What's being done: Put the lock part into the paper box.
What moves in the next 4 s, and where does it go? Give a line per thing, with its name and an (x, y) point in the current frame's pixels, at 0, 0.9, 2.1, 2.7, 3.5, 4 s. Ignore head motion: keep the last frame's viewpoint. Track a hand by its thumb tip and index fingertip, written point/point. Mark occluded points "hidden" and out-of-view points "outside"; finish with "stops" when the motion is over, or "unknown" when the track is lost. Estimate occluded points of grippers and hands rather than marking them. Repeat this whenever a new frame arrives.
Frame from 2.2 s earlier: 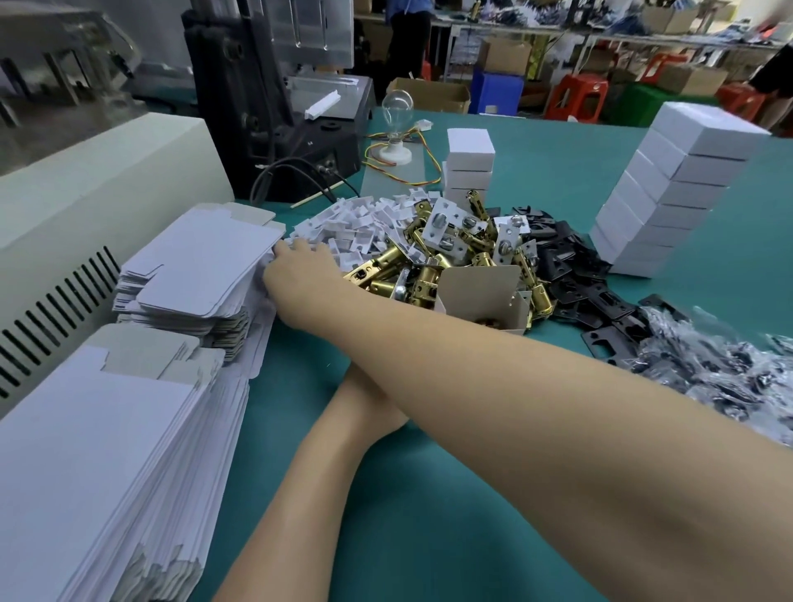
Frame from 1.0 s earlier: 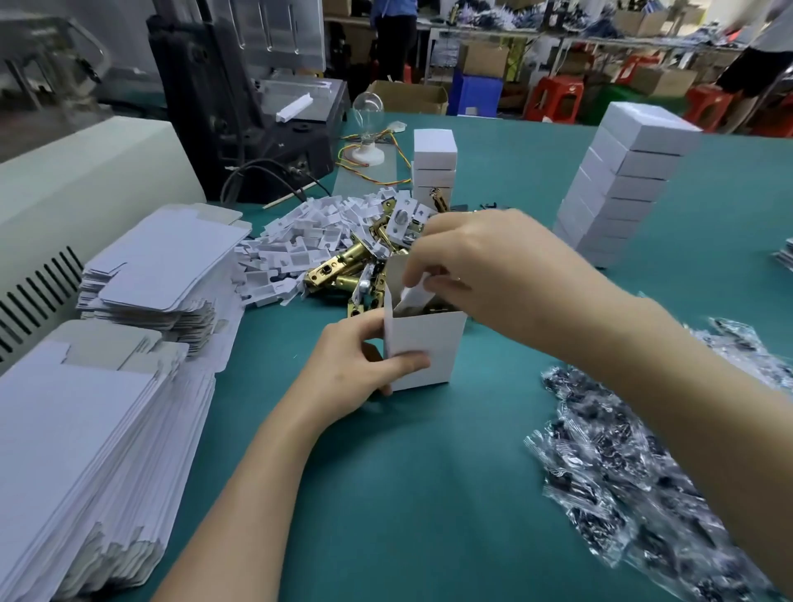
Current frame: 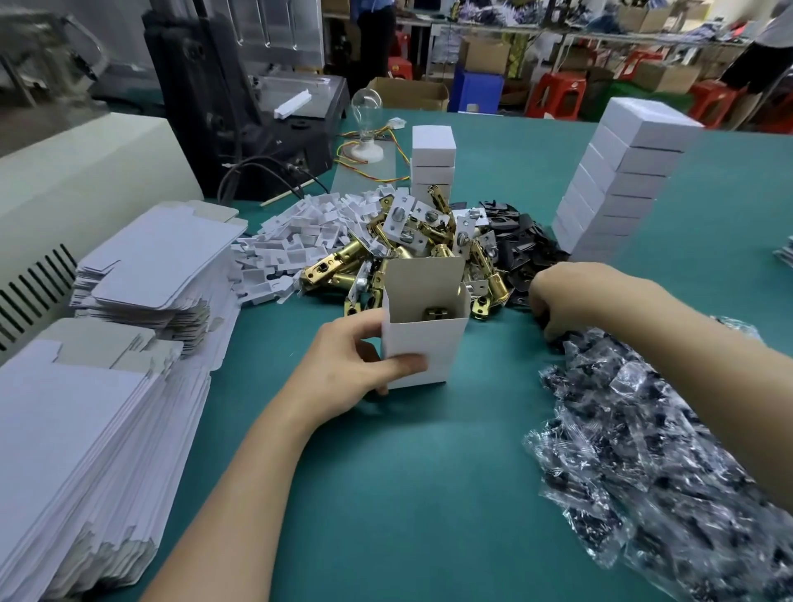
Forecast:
black strike plate: (535, 311) (471, 250) hidden hidden hidden hidden
small clear bag of screws: hidden hidden hidden hidden (475, 222) (409, 293)
right hand: (552, 338)/(554, 323) (466, 237)/(473, 210) (489, 289)/(504, 288) (547, 417)/(553, 406) (492, 219)/(500, 210) (411, 281)/(404, 289)

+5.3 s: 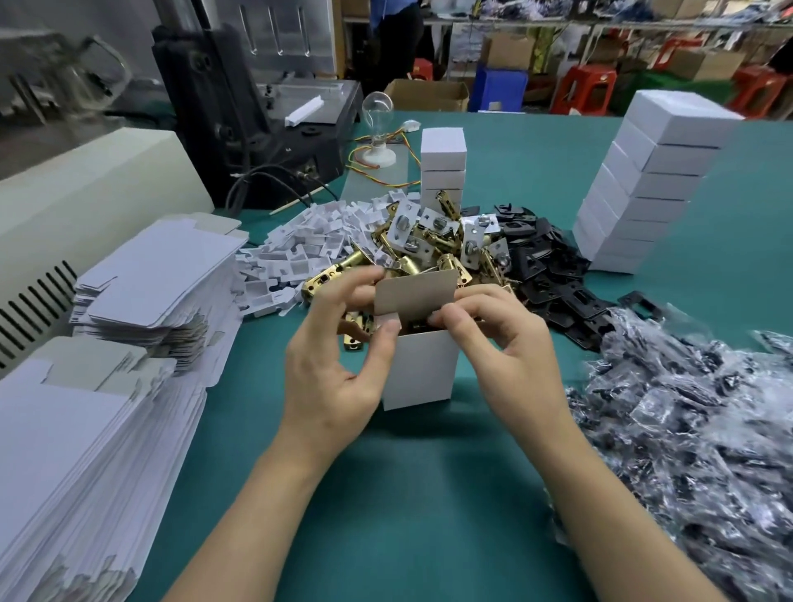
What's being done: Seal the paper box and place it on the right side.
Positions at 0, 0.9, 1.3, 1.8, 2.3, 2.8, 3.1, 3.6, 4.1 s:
white paper box: (418, 357) (425, 364) (423, 363) (422, 364) (418, 360) (390, 301) (452, 132) (434, 123) (430, 126)
left hand: (390, 321)/(382, 276) (404, 330)/(408, 318) (391, 324)/(411, 310) (397, 342)/(410, 314) (398, 341)/(413, 305) (332, 278)/(346, 266) (340, 279)/(365, 271) (382, 313)/(412, 311) (395, 323)/(418, 318)
right hand: (446, 308)/(436, 319) (435, 329)/(427, 319) (443, 325)/(422, 309) (441, 332)/(428, 306) (433, 334)/(427, 293) (391, 350)/(405, 276) (446, 148)/(478, 120) (418, 126)/(458, 110) (415, 143)/(454, 109)

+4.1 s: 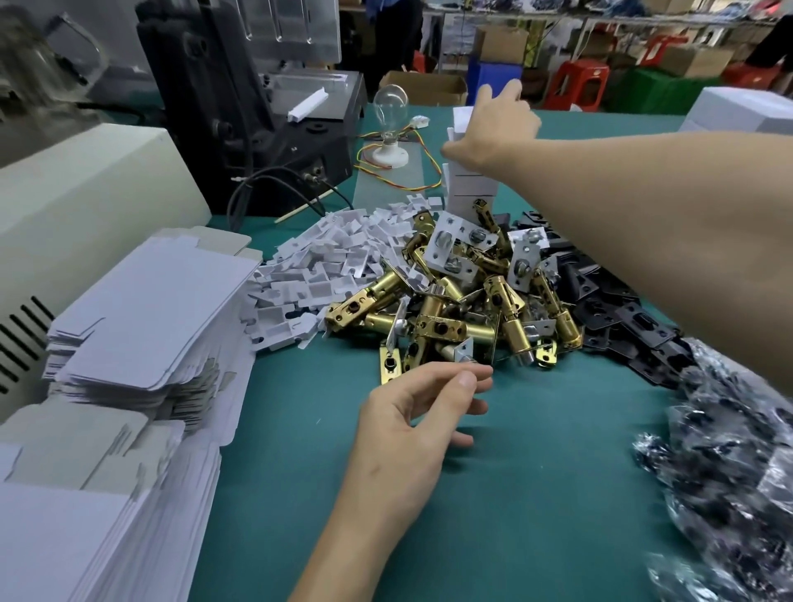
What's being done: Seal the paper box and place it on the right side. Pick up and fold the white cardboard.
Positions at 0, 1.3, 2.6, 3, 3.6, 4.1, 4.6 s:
white paper box: (463, 124) (494, 127) stops
white cardboard box blank: (155, 304) (155, 304) (155, 304) (172, 287) (180, 281) (102, 75) (530, 392)
left hand: (461, 374)/(488, 366) (553, 462)/(554, 415) (219, 319)/(231, 279) (208, 298)/(224, 280) (223, 289)/(201, 266) (61, 97)/(63, 76) (495, 387)/(495, 357)
right hand: (444, 144)/(489, 105) outside (569, 455)/(584, 449) (578, 421)/(597, 438) (486, 398)/(488, 397) (507, 397)/(506, 394) (544, 359)/(553, 335)

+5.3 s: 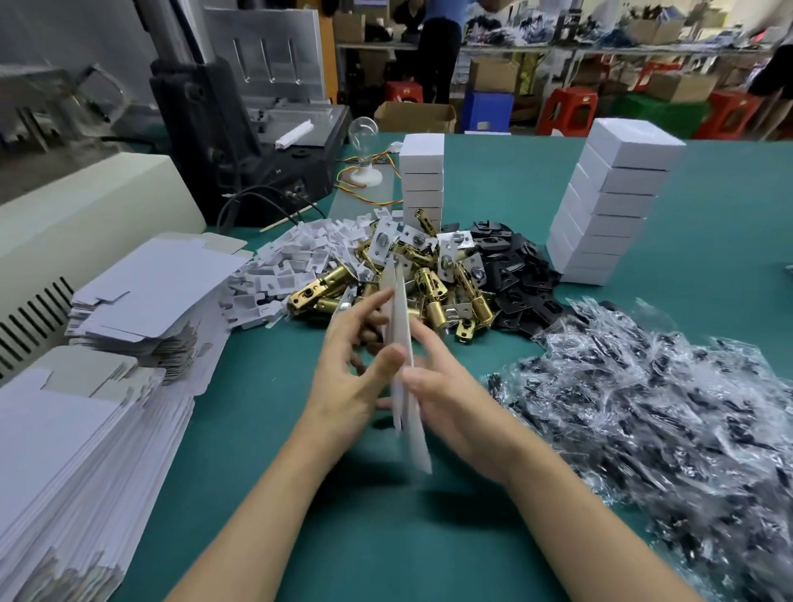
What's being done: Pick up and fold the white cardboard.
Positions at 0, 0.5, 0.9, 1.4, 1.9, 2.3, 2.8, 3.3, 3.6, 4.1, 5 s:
white cardboard box blank: (404, 362) (428, 391) (422, 384) (406, 359) (414, 349) (413, 348) (405, 368) (408, 392) (417, 400) (424, 408) (418, 438)
left hand: (404, 341)/(397, 292) (408, 321)/(395, 327) (386, 317)/(380, 311) (385, 324)/(401, 334) (398, 334)/(407, 344) (398, 328)/(383, 280) (400, 333)/(394, 284) (392, 320)/(406, 320) (397, 324)/(391, 288) (390, 331)/(399, 327) (400, 347)/(412, 339)
right hand: (379, 377)/(389, 313) (424, 336)/(367, 344) (419, 343)/(390, 330) (419, 344)/(405, 339) (438, 336)/(426, 327) (442, 325)/(469, 289) (442, 336)/(434, 298) (439, 330)/(430, 341) (437, 330)/(429, 340) (439, 327)/(432, 326) (419, 354)/(426, 320)

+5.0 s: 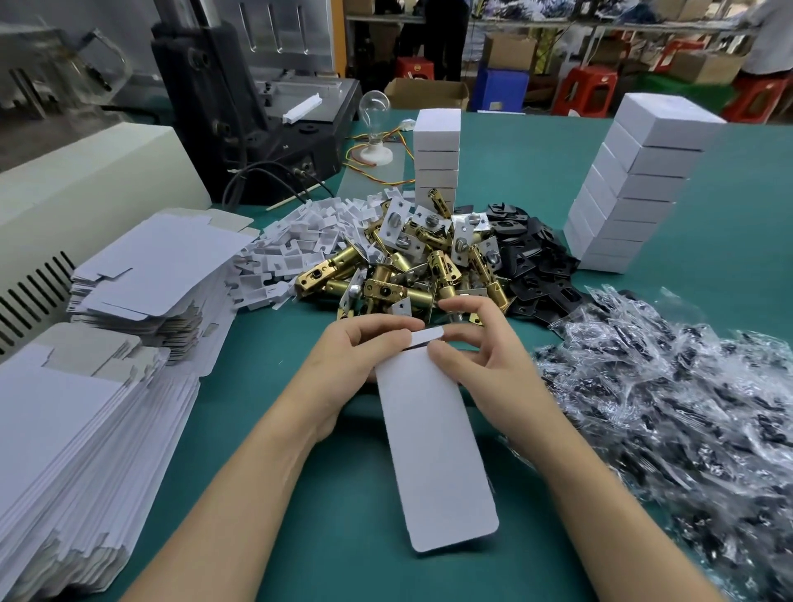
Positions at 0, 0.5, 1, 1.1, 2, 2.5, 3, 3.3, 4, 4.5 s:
white cardboard box blank: (434, 428) (454, 437) (449, 446) (449, 446) (455, 406) (453, 402) (461, 413) (468, 416) (472, 419) (424, 357)
left hand: (413, 332)/(426, 324) (415, 342)/(424, 340) (420, 342)/(413, 357) (419, 342)/(410, 356) (426, 329)/(435, 306) (419, 325)/(431, 305) (410, 314)/(434, 314) (416, 312)/(443, 303) (430, 337)/(450, 319) (380, 316)/(402, 313)
right hand: (432, 339)/(441, 305) (437, 336)/(433, 310) (422, 345)/(423, 330) (425, 345)/(423, 329) (471, 309)/(469, 316) (460, 311)/(455, 313) (459, 316)/(449, 323) (464, 317)/(449, 323) (462, 314)/(449, 336) (448, 349)/(432, 306)

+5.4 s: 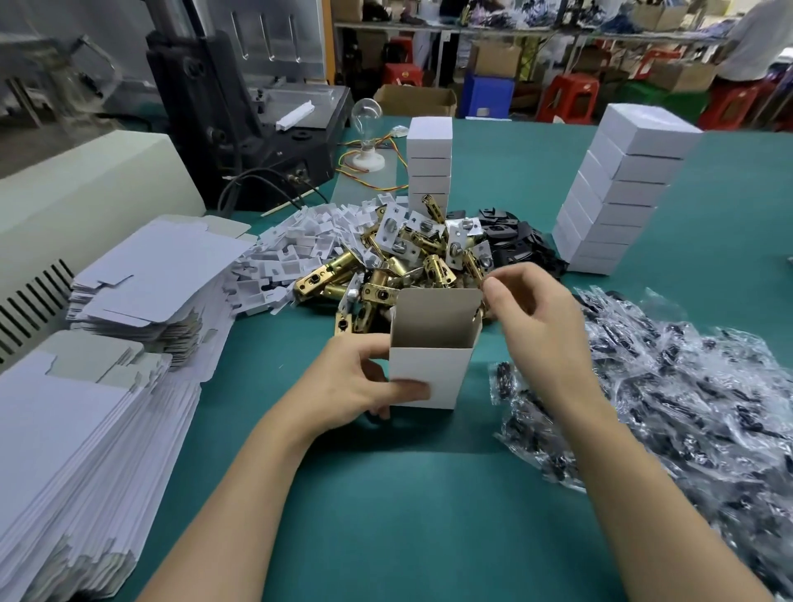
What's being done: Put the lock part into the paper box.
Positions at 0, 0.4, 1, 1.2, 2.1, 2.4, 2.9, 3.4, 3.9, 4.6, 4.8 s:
white cardboard box blank: (431, 360) (431, 361) (425, 347) (420, 344) (427, 348) (411, 371) (433, 283) (427, 345) stops
brass door latch: (477, 273) (477, 242) (476, 186) (440, 225) (431, 317) stops
small white plastic insert: hidden hidden hidden hidden hidden hidden hidden (366, 176) (425, 305) hidden hidden
left hand: (430, 388)/(429, 363) (429, 391)/(434, 364) (428, 375)/(428, 340) (425, 373)/(422, 339) (426, 382)/(425, 348) (422, 380)/(413, 375) (391, 377)/(386, 399) (425, 378)/(425, 339) stops
right hand: (486, 283)/(481, 286) (454, 258)/(487, 268) (507, 161)/(500, 144) (483, 209)/(465, 185) (363, 237)/(369, 244) (294, 262)/(295, 270) (287, 258)/(278, 264) (388, 181)/(372, 168) (448, 282)/(410, 283) (494, 259)/(523, 274) (502, 302)/(533, 283)

